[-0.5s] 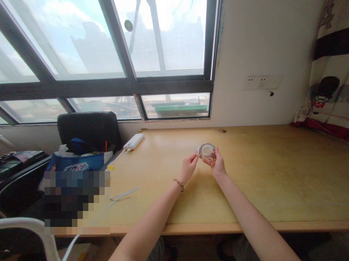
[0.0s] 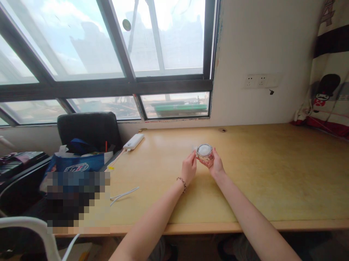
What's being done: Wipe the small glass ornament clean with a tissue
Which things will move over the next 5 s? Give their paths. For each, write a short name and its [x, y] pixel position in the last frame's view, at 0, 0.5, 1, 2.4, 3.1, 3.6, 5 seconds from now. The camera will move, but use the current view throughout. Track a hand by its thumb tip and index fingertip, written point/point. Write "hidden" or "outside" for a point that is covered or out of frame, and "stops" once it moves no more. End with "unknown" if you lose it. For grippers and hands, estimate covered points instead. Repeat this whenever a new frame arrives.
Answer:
small clear glass ornament: [204, 153] [203, 156] [206, 154] [206, 159] [202, 160] [204, 158] [206, 159]
white tissue: [195, 151] [197, 149] [203, 152] [203, 152] [196, 149] [207, 156] [197, 151]
left hand: [196, 157]/[199, 151] [194, 157]/[199, 151] [197, 159]/[202, 153] [199, 162]/[207, 153] [195, 158]/[200, 151] [204, 165]/[214, 160] [199, 160]/[201, 151]
right hand: [212, 149]/[208, 151] [209, 151]/[201, 154] [213, 149]/[207, 151] [209, 154]/[206, 156] [208, 154]/[206, 161] [209, 154]/[205, 156] [210, 154]/[210, 158]

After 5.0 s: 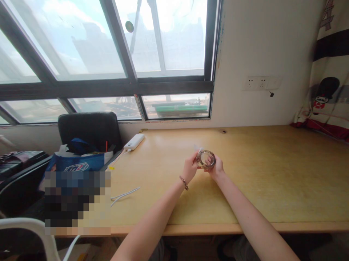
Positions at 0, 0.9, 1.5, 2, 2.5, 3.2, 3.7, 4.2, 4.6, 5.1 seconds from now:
small clear glass ornament: [207, 159] [214, 155] [210, 157] [206, 159] [206, 162] [208, 150] [202, 154] [199, 153] [201, 154] [204, 153]
white tissue: [197, 152] [205, 154] [200, 156] [196, 153] [204, 153] [201, 151] [194, 150] [195, 155] [193, 154] [198, 152]
left hand: [199, 161]/[202, 151] [202, 162]/[208, 153] [202, 160]/[205, 152] [194, 153]/[202, 151] [204, 162]/[207, 154] [202, 162]/[203, 150] [195, 154]/[198, 149] [193, 153]/[199, 151] [194, 152]/[195, 151] [201, 160]/[204, 155]
right hand: [211, 155]/[211, 159] [219, 155]/[214, 153] [217, 151]/[216, 157] [214, 151]/[214, 157] [210, 153]/[208, 160] [212, 153]/[212, 155] [210, 151]/[206, 157] [198, 162]/[202, 148] [197, 162]/[205, 146] [199, 160]/[207, 146]

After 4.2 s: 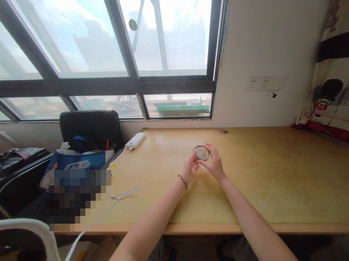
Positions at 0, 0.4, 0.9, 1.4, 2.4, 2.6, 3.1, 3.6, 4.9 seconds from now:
small clear glass ornament: [201, 153] [203, 154] [206, 153] [205, 154] [203, 156] [204, 155] [205, 153] [204, 154] [247, 139]
white tissue: [197, 155] [195, 154] [201, 152] [197, 153] [201, 154] [200, 153] [198, 147] [197, 159] [196, 157]
left hand: [195, 152]/[201, 151] [196, 152]/[197, 150] [203, 160]/[206, 154] [205, 161]/[207, 158] [203, 157]/[205, 165] [201, 156]/[204, 163] [199, 154]/[200, 149] [196, 153]/[199, 153] [199, 157]/[198, 152]
right hand: [200, 162]/[205, 148] [199, 162]/[207, 146] [201, 159]/[209, 146] [202, 160]/[207, 147] [198, 162]/[204, 149] [199, 161]/[206, 148] [200, 161]/[206, 147] [199, 162]/[205, 147] [248, 143]/[249, 144]

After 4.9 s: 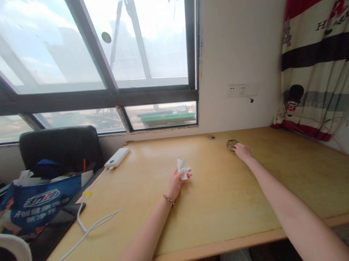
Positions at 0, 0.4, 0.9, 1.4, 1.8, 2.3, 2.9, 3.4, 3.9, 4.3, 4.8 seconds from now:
white tissue: [183, 170] [185, 170] [189, 174] [191, 179] [194, 174] [195, 179] [196, 176] [194, 171] [194, 169] [194, 174] [196, 173]
left hand: [185, 171]/[185, 164] [185, 171]/[187, 166] [186, 173]/[188, 174] [184, 168]/[192, 177] [186, 170]/[195, 171] [191, 176]/[194, 176] [191, 174]/[192, 178] [188, 171]/[190, 174] [188, 172]/[190, 170] [186, 174]/[188, 172] [187, 178]/[191, 175]
right hand: [234, 149]/[235, 149] [235, 150]/[236, 151] [209, 163]/[203, 153] [197, 170]/[195, 170] [201, 168]/[201, 174] [202, 167]/[201, 168] [197, 175]/[196, 171] [200, 170]/[199, 169] [201, 171]/[199, 168] [203, 172]/[201, 169] [205, 163]/[201, 166]

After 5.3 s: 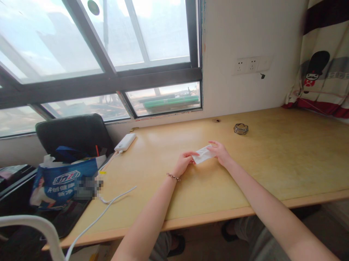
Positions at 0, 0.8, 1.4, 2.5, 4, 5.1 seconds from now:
white tissue: [203, 154] [203, 164] [197, 154] [202, 150] [205, 152] [247, 150]
left hand: [194, 159]/[199, 156] [201, 156]/[204, 159] [194, 151]/[197, 150] [196, 152]/[200, 154] [207, 165]/[208, 155] [205, 164]/[206, 159]
right hand: [207, 147]/[209, 142] [205, 150]/[203, 146] [204, 149]/[198, 143] [210, 143]/[204, 138] [210, 149]/[206, 145] [241, 153]/[240, 153]

